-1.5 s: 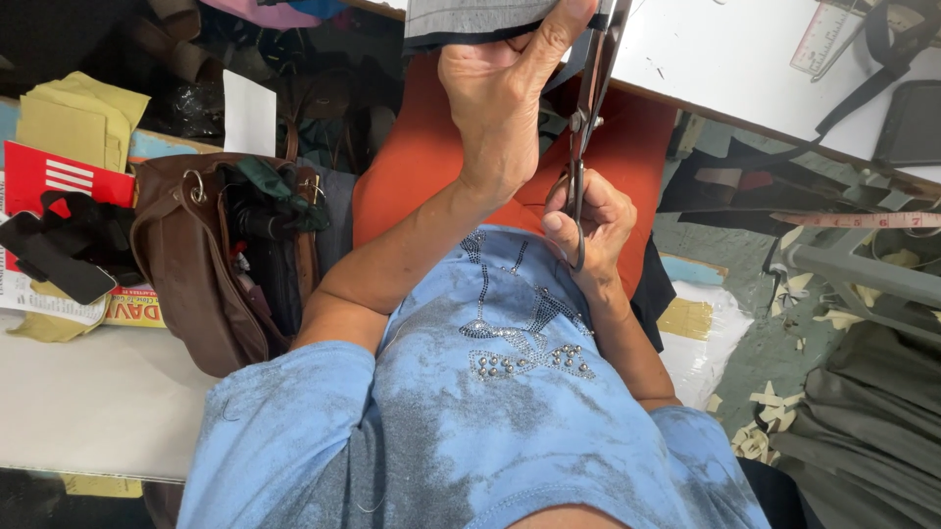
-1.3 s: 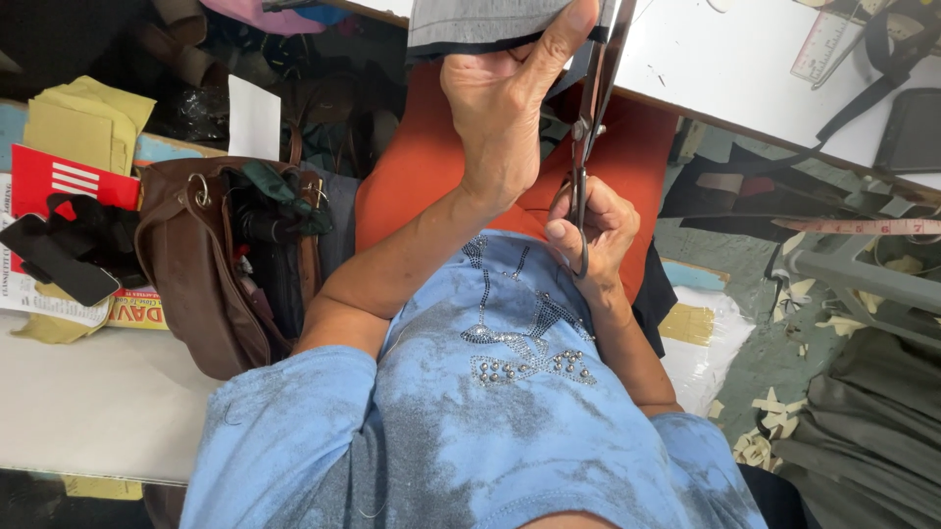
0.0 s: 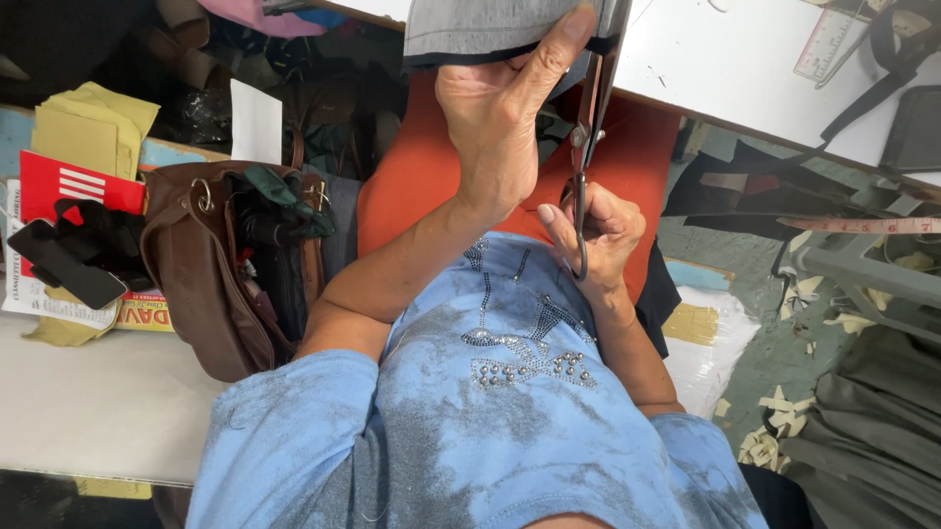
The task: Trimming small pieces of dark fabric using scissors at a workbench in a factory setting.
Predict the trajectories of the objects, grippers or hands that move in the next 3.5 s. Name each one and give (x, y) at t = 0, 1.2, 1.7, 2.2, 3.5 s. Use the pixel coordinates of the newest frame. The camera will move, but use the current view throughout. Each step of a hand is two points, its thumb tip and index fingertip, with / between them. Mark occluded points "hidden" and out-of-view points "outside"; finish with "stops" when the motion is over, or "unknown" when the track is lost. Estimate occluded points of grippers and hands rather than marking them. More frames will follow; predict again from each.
left hand: (583, 34)/(572, 4) (584, 32)/(571, 8) (584, 18)/(572, 1) (589, 17)/outside (590, 21)/(558, 52)

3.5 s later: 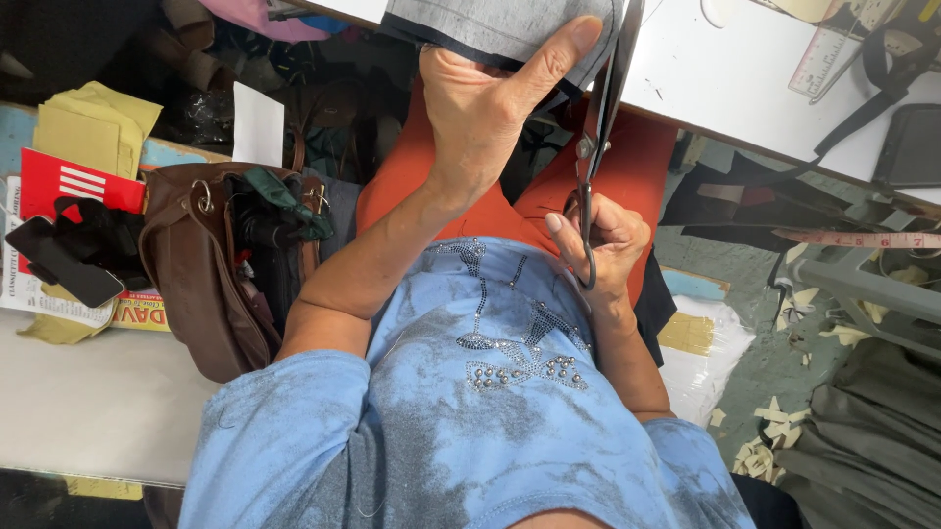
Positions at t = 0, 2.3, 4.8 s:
dark fabric piece with grey backing: (507, 29) (535, 35) hidden
left hand: (593, 28)/(561, 57) (574, 45)/outside unknown
right hand: (550, 212)/(578, 244) (559, 230)/(587, 261) (566, 240)/(561, 232)

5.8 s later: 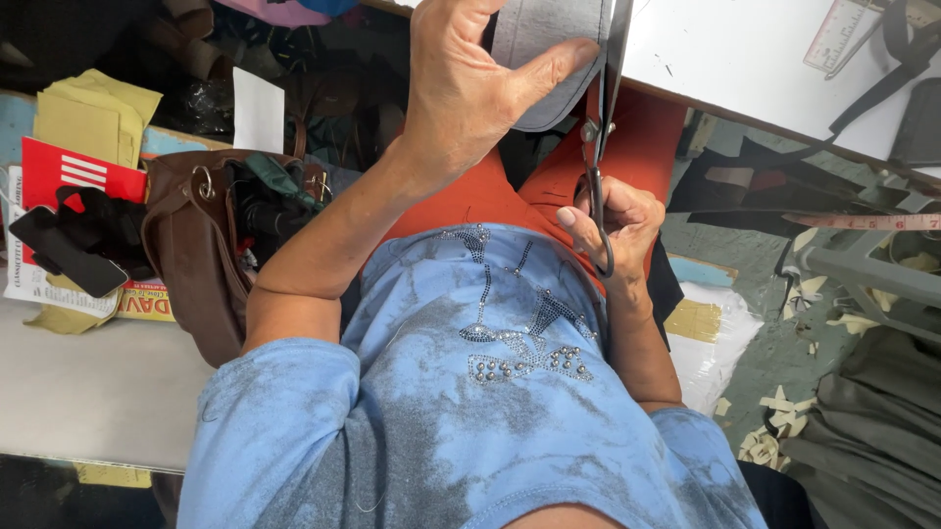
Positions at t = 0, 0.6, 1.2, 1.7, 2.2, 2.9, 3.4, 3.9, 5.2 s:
large metal scissors: (595, 132) (603, 130) (609, 127) (611, 121) (613, 127) (623, 127) (621, 127) (620, 136) (739, 125)
dark fabric piece with grey backing: (550, 49) (556, 45) (562, 52) (567, 56) (566, 56) (567, 44) (560, 57) (556, 62) (623, 66)
left hand: (594, 38)/outside (598, 38)/outside (603, 53)/outside (607, 64)/outside (603, 63)/outside (596, 64)/outside (584, 79)/(615, 17) (575, 89)/(606, 29) (621, 84)/(657, 62)
right hand: (559, 205)/(582, 228) (561, 199)/(591, 231) (563, 199)/(591, 228) (566, 198)/(592, 223) (567, 197)/(592, 228) (575, 200)/(600, 232) (575, 200)/(603, 230) (577, 208)/(605, 239) (658, 166)/(679, 207)

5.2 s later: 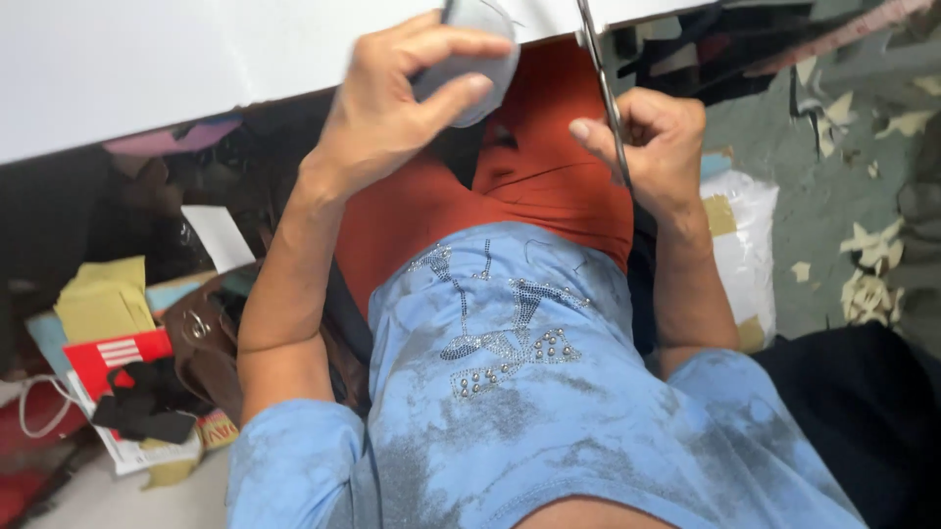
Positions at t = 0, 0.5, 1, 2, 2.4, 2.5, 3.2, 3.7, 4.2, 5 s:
large metal scissors: (600, 66) (614, 7) outside stops
dark fabric piece with grey backing: (476, 56) outside outside outside stops
black smartphone: outside outside outside outside outside outside outside (894, 42) (916, 38) (891, 16)
left hand: (476, 78)/(496, 43) (373, 22)/outside outside outside outside outside outside outside outside outside

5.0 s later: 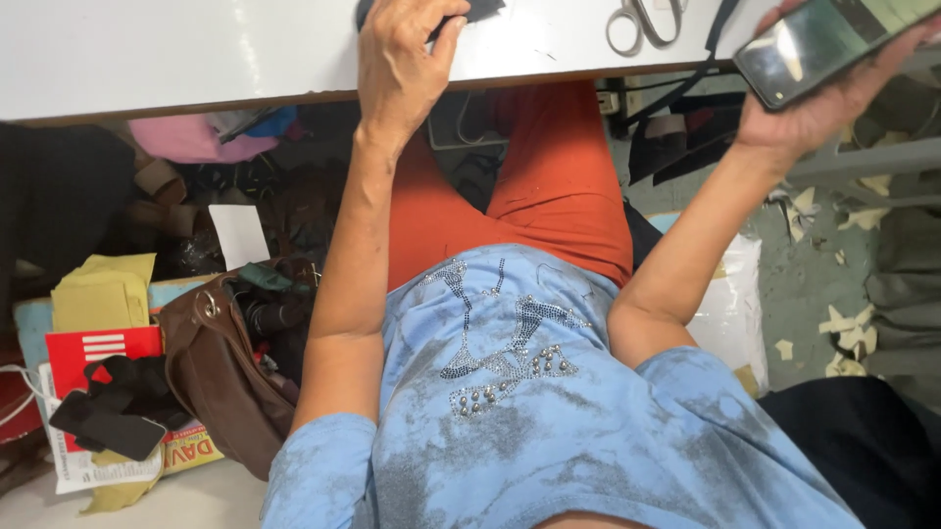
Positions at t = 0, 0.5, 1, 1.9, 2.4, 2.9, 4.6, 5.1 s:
dark fabric piece with grey backing: (434, 7) (434, 7) (434, 7) (434, 7) (434, 7) (434, 7) (532, 82) (524, 96)
black smartphone: (831, 41) (810, 42) (793, 42) (784, 39) (779, 38) (833, 3) (785, 26) (785, 26)
left hand: (459, 18)/(462, 12) (464, 18)/(468, 10) (460, 20)/(465, 12) (472, 5)/outside (461, 10)/(463, 3) (457, 18)/(452, 11) unknown

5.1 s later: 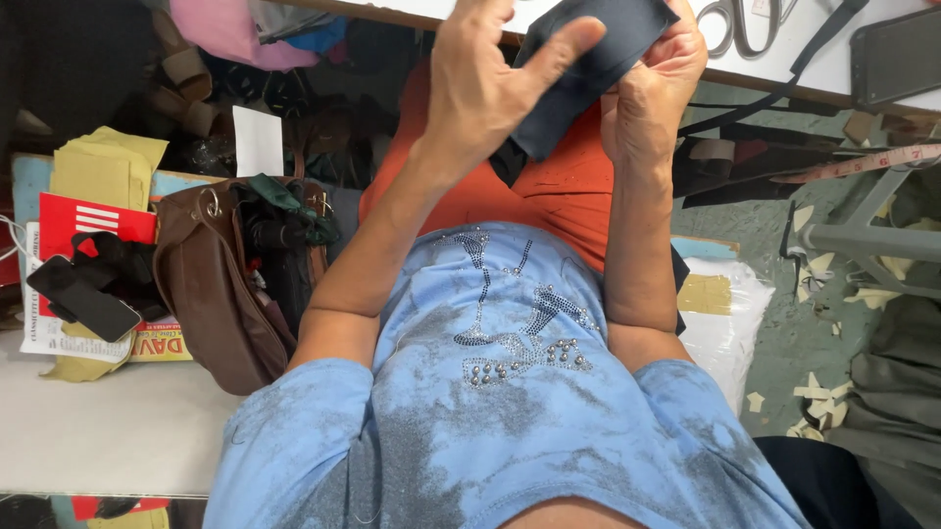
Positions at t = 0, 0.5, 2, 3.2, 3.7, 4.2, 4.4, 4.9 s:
large metal scissors: (738, 18) (738, 18) (727, 32) (554, 128) (551, 121) (550, 104) stops
dark fabric piece with grey backing: (585, 71) (570, 68) (482, 71) hidden hidden (490, 53) stops
left hand: (588, 32)/(509, 45) outside (484, 14)/(465, 23) unknown
right hand: (589, 29)/(625, 8) (598, 35)/outside (745, 8)/outside (545, 207)/(580, 198) (533, 203)/(580, 201) (527, 189)/(581, 192) (525, 190)/(582, 196) (528, 187)/(571, 204)

